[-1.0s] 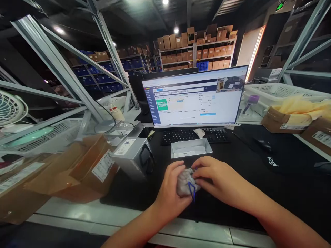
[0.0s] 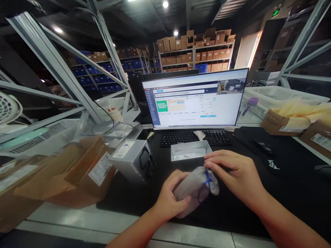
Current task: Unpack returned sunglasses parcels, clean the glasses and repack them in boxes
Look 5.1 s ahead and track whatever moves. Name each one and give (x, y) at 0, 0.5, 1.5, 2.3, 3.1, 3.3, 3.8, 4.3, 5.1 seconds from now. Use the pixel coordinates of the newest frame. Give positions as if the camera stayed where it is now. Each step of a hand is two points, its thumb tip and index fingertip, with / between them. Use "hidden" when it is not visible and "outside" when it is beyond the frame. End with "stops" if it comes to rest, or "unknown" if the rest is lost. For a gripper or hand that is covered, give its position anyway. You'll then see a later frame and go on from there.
gray pouch with blue drawstring: (195, 188) (185, 184) (174, 165) hidden (158, 189) stops
white translucent protective sleeve: hidden hidden (212, 144) (190, 163) (182, 149) (182, 154) (187, 157) (186, 156) (192, 149)
left hand: (192, 198)/(191, 175) (185, 193)/(182, 173) (150, 185)/(152, 180) (190, 179)/(186, 154) (171, 156)/(174, 145) (174, 156)/(177, 147) (180, 163)/(181, 153) (178, 160)/(181, 149) (173, 147)/(185, 144)
right hand: (208, 162)/(204, 165) (203, 182)/(204, 181) (215, 147)/(217, 151) (198, 160)/(192, 155) (211, 152)/(206, 146) (200, 161)/(196, 153) (208, 149)/(207, 152) (204, 160)/(200, 163) unknown

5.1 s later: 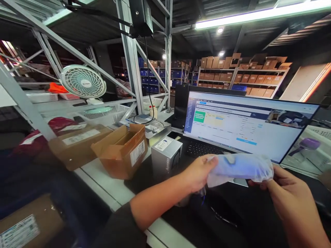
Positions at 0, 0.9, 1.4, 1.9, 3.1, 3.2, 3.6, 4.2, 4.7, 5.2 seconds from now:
white translucent protective sleeve: (239, 169) (242, 201) (234, 187) (234, 189) (241, 183) (242, 185) (233, 179) (222, 175) (228, 184) (236, 182)
purple-framed sunglasses: (243, 167) (288, 170) (262, 170) (239, 160) (229, 158) (229, 158) (202, 134) (212, 146) (215, 150) (218, 154)
left hand: (221, 159)/(226, 160) (224, 213)/(223, 190) (219, 189)/(213, 184) (215, 193)/(216, 168) (224, 165)/(218, 168) (222, 162)/(216, 164) (199, 137)/(196, 140) (212, 147)/(208, 149) (216, 150)/(213, 154) (215, 150)/(214, 154)

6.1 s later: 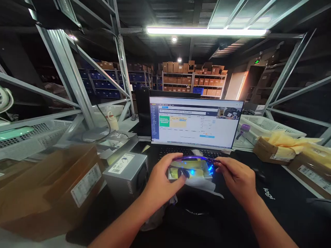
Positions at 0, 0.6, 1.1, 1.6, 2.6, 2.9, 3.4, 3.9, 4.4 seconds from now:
purple-framed sunglasses: (191, 167) (182, 162) (181, 154) (183, 157) (195, 159) (201, 161) (201, 160) (199, 160) (193, 159)
white cleaning cloth: (197, 152) (197, 152) (197, 153) (225, 152) (193, 173) (202, 169) (201, 172) (195, 173) (187, 179)
left hand: (182, 174)/(183, 155) (170, 167)/(174, 155) (167, 163)/(168, 147) (172, 167)/(177, 151) (188, 173)/(189, 153) (192, 178)/(197, 155) (194, 178)/(198, 154) (191, 177)/(195, 153) (189, 177)/(190, 151)
right hand: (219, 164)/(215, 162) (217, 159)/(213, 156) (205, 147)/(207, 141) (235, 136)/(229, 140) (196, 174)/(199, 178) (206, 166)/(219, 176) (206, 165)/(221, 172) (199, 168)/(215, 174) (197, 176)/(210, 182)

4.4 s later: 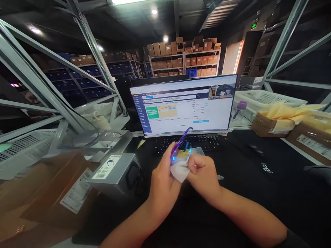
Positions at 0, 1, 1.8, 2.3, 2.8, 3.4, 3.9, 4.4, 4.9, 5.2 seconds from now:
purple-framed sunglasses: (181, 152) (179, 166) (180, 172) (184, 180) (178, 175) (184, 177) (185, 177) (186, 178) (175, 175) (179, 163)
white cleaning cloth: (180, 170) (204, 171) (198, 182) (211, 192) (194, 186) (210, 188) (192, 182) (201, 187) (200, 192) (196, 194)
left hand: (178, 170)/(175, 144) (169, 168)/(176, 151) (176, 171)/(183, 165) (173, 175)/(181, 167) (175, 174)/(182, 170) (176, 175)/(181, 165) (186, 177)/(187, 172) (180, 176)/(186, 169) (167, 175)/(175, 165) (187, 179)/(194, 172)
right hand: (186, 170)/(199, 174) (206, 168)/(217, 167) (195, 179)/(212, 179) (209, 188)/(227, 182) (202, 184)/(213, 187) (208, 190)/(230, 181) (199, 181)/(205, 181) (208, 185)/(213, 188) (211, 187)/(220, 190) (204, 183)/(208, 186)

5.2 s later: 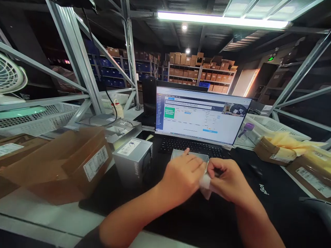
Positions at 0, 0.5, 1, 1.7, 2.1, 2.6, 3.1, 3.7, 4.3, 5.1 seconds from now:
purple-framed sunglasses: (196, 155) (202, 143) (214, 161) (212, 159) (207, 150) (208, 160) (209, 159) (202, 168) hidden hidden
white cleaning cloth: (205, 184) (203, 164) (227, 159) (226, 159) (203, 162) (223, 159) (226, 160) (230, 156) (205, 180) (204, 184)
left hand: (202, 170)/(208, 165) (197, 171)/(198, 152) (205, 169)/(212, 166) (201, 166)/(206, 164) (196, 160)/(199, 159) (196, 165)/(204, 163) (198, 164)/(203, 164) (186, 164)/(194, 167) (202, 178)/(202, 179) (198, 177)/(198, 184)
right hand: (214, 178)/(217, 179) (207, 168)/(213, 169) (223, 151)/(236, 154) (222, 150)/(234, 157) (204, 165)/(211, 177) (221, 154)/(231, 157) (218, 148)/(229, 156) (233, 162)/(247, 165) (208, 180)/(215, 176) (210, 183)/(222, 180)

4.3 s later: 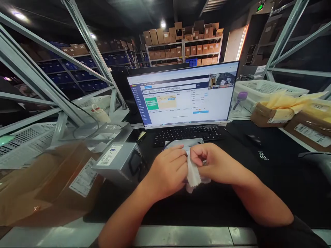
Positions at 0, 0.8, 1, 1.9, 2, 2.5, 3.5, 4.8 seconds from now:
purple-framed sunglasses: hidden hidden (190, 177) (192, 173) (192, 175) (187, 181) (185, 178) (167, 136)
white cleaning cloth: (192, 172) (192, 177) (210, 179) (213, 167) (219, 154) (227, 150) (209, 179) (200, 139)
left hand: (190, 170)/(191, 170) (185, 171)/(186, 178) (181, 168)/(180, 178) (187, 167)/(183, 174) (182, 167)/(179, 174) (176, 169)/(171, 178) (179, 168)/(177, 175) (170, 150)/(164, 130)
right hand: (196, 171)/(203, 166) (198, 174)/(210, 169) (211, 176)/(225, 163) (216, 175)/(225, 153) (219, 162)/(232, 146) (224, 153)/(242, 143) (206, 179)/(221, 162) (206, 134)/(218, 142)

